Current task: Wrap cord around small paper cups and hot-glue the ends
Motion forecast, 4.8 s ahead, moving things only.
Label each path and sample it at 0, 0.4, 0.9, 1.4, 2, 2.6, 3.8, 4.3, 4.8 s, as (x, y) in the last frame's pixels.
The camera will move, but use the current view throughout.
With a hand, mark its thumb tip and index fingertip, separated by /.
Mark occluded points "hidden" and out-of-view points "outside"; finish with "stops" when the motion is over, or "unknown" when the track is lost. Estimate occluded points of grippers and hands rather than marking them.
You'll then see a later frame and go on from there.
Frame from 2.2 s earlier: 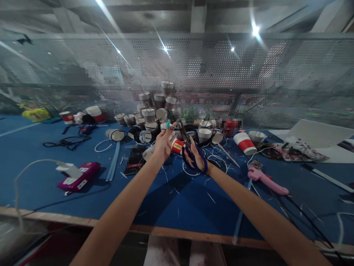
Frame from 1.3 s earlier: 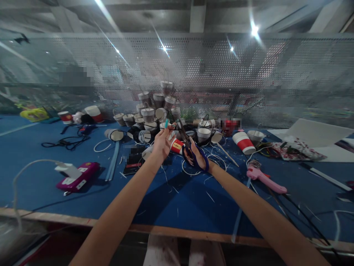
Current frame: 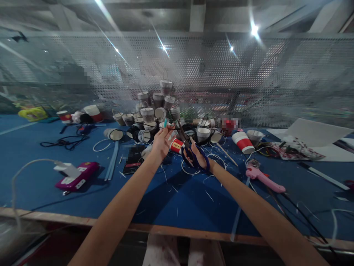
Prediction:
blue-handled scissors: (187, 143) (187, 143) (188, 142) (191, 144) (212, 145) hidden hidden hidden hidden
small red paper cup: (176, 146) (176, 146) (176, 146) (176, 146) (176, 146) (175, 144) (170, 154) (171, 148) (176, 154)
left hand: (168, 126)/(168, 127) (168, 127)/(169, 128) (168, 126)/(168, 128) (168, 127)/(169, 128) (156, 123)/(159, 123) (190, 150)/(186, 149) (180, 155)/(181, 154) (176, 150)/(178, 147) (186, 160)/(184, 159)
right hand: (192, 142)/(187, 156) (191, 143)/(191, 156) (194, 139)/(187, 156) (195, 139)/(192, 155) (201, 144)/(209, 152) (215, 157)/(219, 145) (217, 156)/(214, 150) (217, 152)/(217, 147) (216, 154)/(217, 146)

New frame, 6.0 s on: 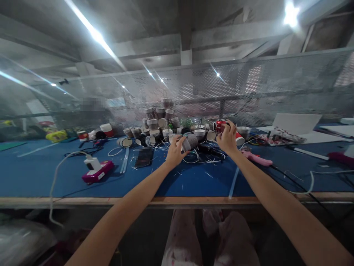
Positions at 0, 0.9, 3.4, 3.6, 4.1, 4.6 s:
grey cord-wrapped cup: (190, 142) hidden (169, 132) (171, 133) (180, 133) (174, 125)
left hand: (189, 151)/(184, 137) (173, 142)/(171, 136) (166, 135)/(174, 126) (166, 133)/(174, 120) (176, 137)/(184, 120) (171, 129)/(176, 121)
right hand: (218, 134)/(220, 124) (200, 146)/(200, 139) (206, 122)/(208, 117) (201, 129)/(200, 120) (198, 134)/(198, 122) (199, 127)/(202, 118)

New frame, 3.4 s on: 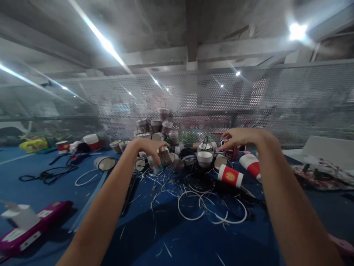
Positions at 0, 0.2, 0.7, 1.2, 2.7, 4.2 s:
grey cord-wrapped cup: (164, 157) (166, 160) (179, 161) (171, 148) (187, 168) (187, 168)
wrapped cup with white interior: (205, 159) (205, 159) (204, 159) (206, 153) (200, 151) (205, 162)
left hand: (157, 165)/(171, 148) (157, 164)/(172, 140) (172, 169)/(186, 142) (165, 154)/(175, 142) (187, 157)/(191, 153) (168, 156)/(172, 155)
right hand: (219, 149)/(221, 140) (211, 158)/(209, 141) (204, 161)/(204, 142) (206, 152)/(210, 137) (204, 159)/(200, 149) unknown

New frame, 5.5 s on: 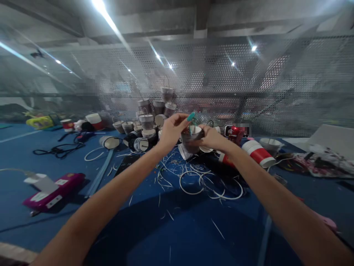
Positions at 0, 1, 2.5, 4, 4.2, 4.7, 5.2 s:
bundle of black cord: (216, 164) (216, 164) (216, 164) (214, 112) (219, 108) (256, 92) (212, 110)
grey cord-wrapped cup with handle: (192, 139) (166, 149) (162, 152) stops
left hand: (188, 119)/(188, 118) (173, 156)/(161, 142) (199, 193)/(201, 189) (191, 133)/(195, 128) (189, 139)/(193, 135) (176, 154)/(181, 153) (207, 137)/(204, 127)
right hand: (189, 145)/(191, 131) (197, 195)/(193, 191) (226, 175)/(223, 165) (221, 119)/(223, 111) (223, 116)/(226, 116) (250, 104)/(253, 102) (216, 118)/(208, 115)

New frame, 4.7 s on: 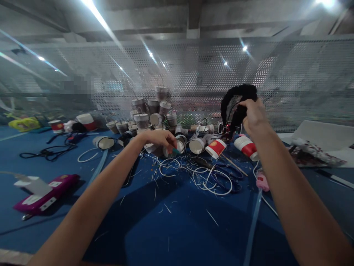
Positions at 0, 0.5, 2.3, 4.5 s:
bundle of black cord: (243, 92) (205, 107) (257, 110) (219, 122)
grey cord-wrapped cup: (177, 146) (177, 153) stops
left hand: (172, 151)/(177, 150) (200, 134)/(197, 125) (178, 158)/(190, 148) (194, 134)/(192, 138)
right hand: (239, 103)/(241, 101) (208, 115)/(201, 113) (249, 98)/(243, 103) (202, 121)/(205, 123)

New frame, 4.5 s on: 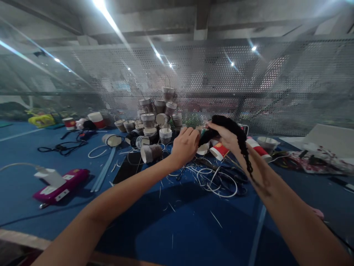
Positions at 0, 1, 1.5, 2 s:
bundle of black cord: (226, 123) (216, 112) (242, 84) (221, 100)
grey cord-wrapped cup with handle: (151, 153) (153, 151) (162, 143) (164, 134)
left hand: (200, 135)/(198, 139) (160, 166)/(153, 150) (175, 161)/(176, 146) (180, 147)/(177, 128)
right hand: (208, 122)/(211, 123) (221, 129)/(225, 115) (230, 110)/(241, 95) (223, 119)/(219, 109)

